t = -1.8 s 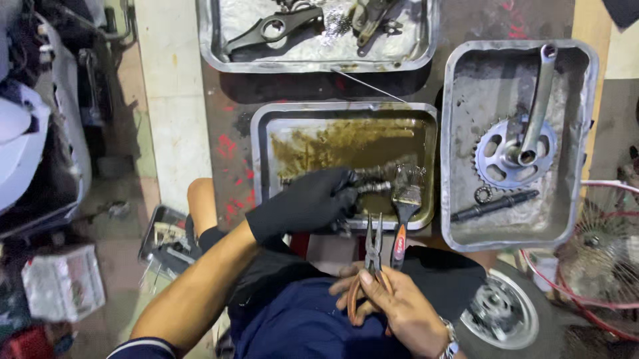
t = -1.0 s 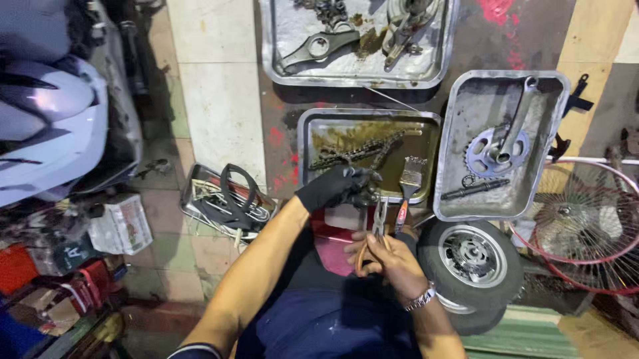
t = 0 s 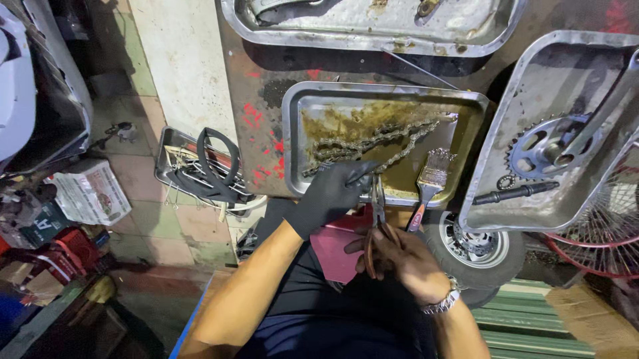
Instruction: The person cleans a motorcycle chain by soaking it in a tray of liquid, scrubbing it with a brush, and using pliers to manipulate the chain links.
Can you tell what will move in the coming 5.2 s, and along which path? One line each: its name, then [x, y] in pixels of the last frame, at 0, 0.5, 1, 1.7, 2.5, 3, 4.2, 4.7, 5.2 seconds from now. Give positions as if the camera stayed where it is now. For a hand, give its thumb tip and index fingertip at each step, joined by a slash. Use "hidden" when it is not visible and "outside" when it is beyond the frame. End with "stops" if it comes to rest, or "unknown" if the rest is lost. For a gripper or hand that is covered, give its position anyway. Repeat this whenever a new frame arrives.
left hand: [368, 181]/[377, 163] [367, 181]/[377, 165] [358, 191]/[376, 165] [369, 183]/[375, 166] [369, 185]/[374, 169] [369, 185]/[376, 168] [364, 181]/[371, 162] stops
right hand: [377, 230]/[359, 248] [375, 228]/[355, 239] [386, 218]/[367, 233] [369, 236]/[357, 237] [375, 234]/[359, 234] [374, 231]/[362, 236] [370, 223]/[354, 232] stops

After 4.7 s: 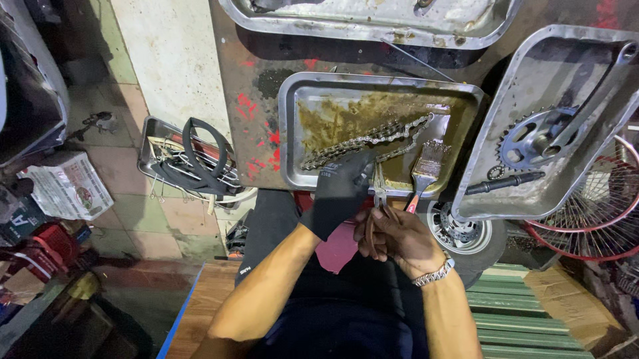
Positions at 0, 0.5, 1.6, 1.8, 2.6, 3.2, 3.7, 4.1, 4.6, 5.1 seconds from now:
right hand: [377, 210]/[361, 220] [379, 210]/[361, 220] [379, 202]/[371, 220] [370, 203]/[369, 217] [378, 204]/[359, 220] [378, 203]/[362, 219] [374, 193]/[370, 212] [378, 210]/[355, 221] [381, 207]/[355, 216] [375, 205]/[353, 213]

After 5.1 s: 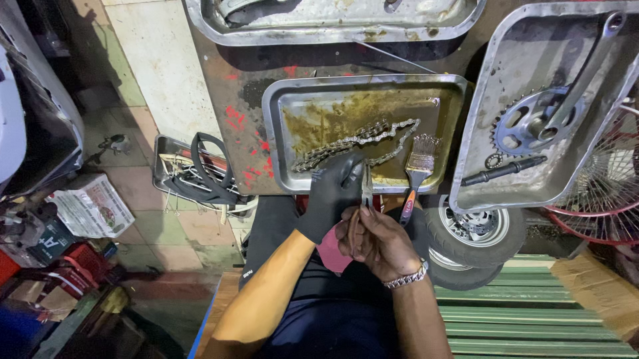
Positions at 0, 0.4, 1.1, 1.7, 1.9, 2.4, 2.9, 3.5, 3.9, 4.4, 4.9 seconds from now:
greasy metal chain: [359, 142] [361, 142] [360, 140] [356, 142] [354, 137] [366, 121] [346, 122] [343, 125] [348, 112] [355, 110] [358, 97]
orange-handled needle-nose pliers: [365, 203] [366, 203] [361, 189] [401, 189] [408, 170] [406, 165] [386, 197] [372, 193] [373, 189] [378, 188] [379, 188]
left hand: [359, 167]/[361, 154] [357, 167]/[360, 154] [356, 173]/[357, 153] [352, 170]/[356, 153] [352, 166]/[358, 148] [357, 148]/[352, 138] [342, 153]/[339, 140] [349, 149]/[341, 147] [345, 134]/[340, 132] [353, 135]/[351, 133] [365, 134]/[353, 127]
right hand: [367, 207]/[346, 217] [368, 203]/[352, 219] [359, 191]/[344, 207] [390, 210]/[386, 202] [391, 179]/[401, 171] [380, 180]/[381, 175] [374, 212]/[367, 197] [365, 207]/[365, 199] [368, 204]/[367, 198] stops

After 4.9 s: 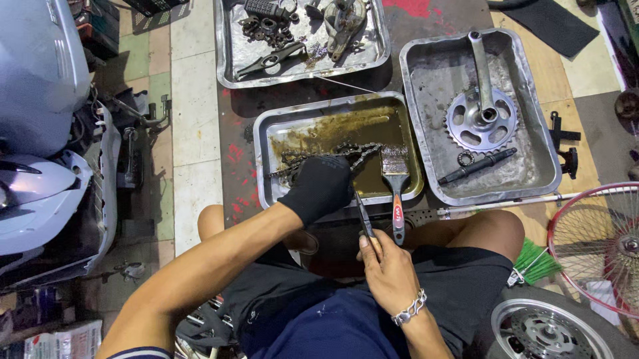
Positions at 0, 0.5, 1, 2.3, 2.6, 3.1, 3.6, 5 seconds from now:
greasy metal chain: [337, 154] [350, 153] [348, 156] [336, 159] [336, 159] [339, 159] [338, 159] [322, 182]
orange-handled needle-nose pliers: [366, 223] [369, 225] [371, 224] [361, 211] [358, 207] [354, 210] [358, 205] [398, 203]
left hand: [348, 185]/[338, 179] [347, 180]/[340, 170] [337, 162]/[330, 156] [332, 184]/[323, 184] [332, 187]/[322, 183] [331, 183]/[325, 173] [337, 183]/[333, 174] [365, 158]/[370, 148]
right hand: [362, 239]/[361, 240] [363, 238]/[363, 243] [366, 239]/[366, 243] [362, 222]/[366, 220] [359, 218]/[365, 207] [360, 222]/[364, 222] [360, 217]/[364, 211] [396, 212]/[401, 212]

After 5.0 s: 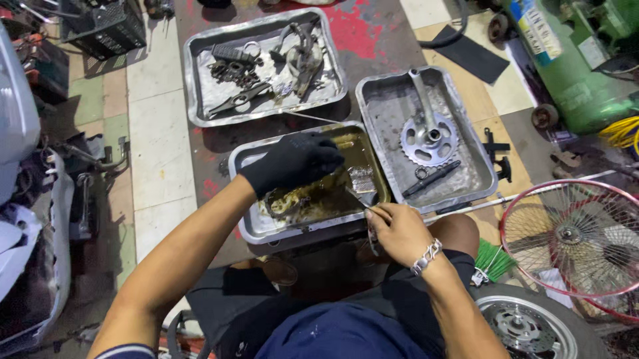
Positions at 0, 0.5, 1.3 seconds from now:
greasy metal chain: [298, 194] [310, 181] [306, 174]
orange-handled needle-nose pliers: [368, 207] [365, 186] [361, 188]
left hand: [335, 169]/[338, 160] [314, 181]/[320, 165] [325, 165]/[323, 156]
right hand: [368, 216]/[372, 216] [372, 198]/[377, 202] [367, 204]/[376, 181]

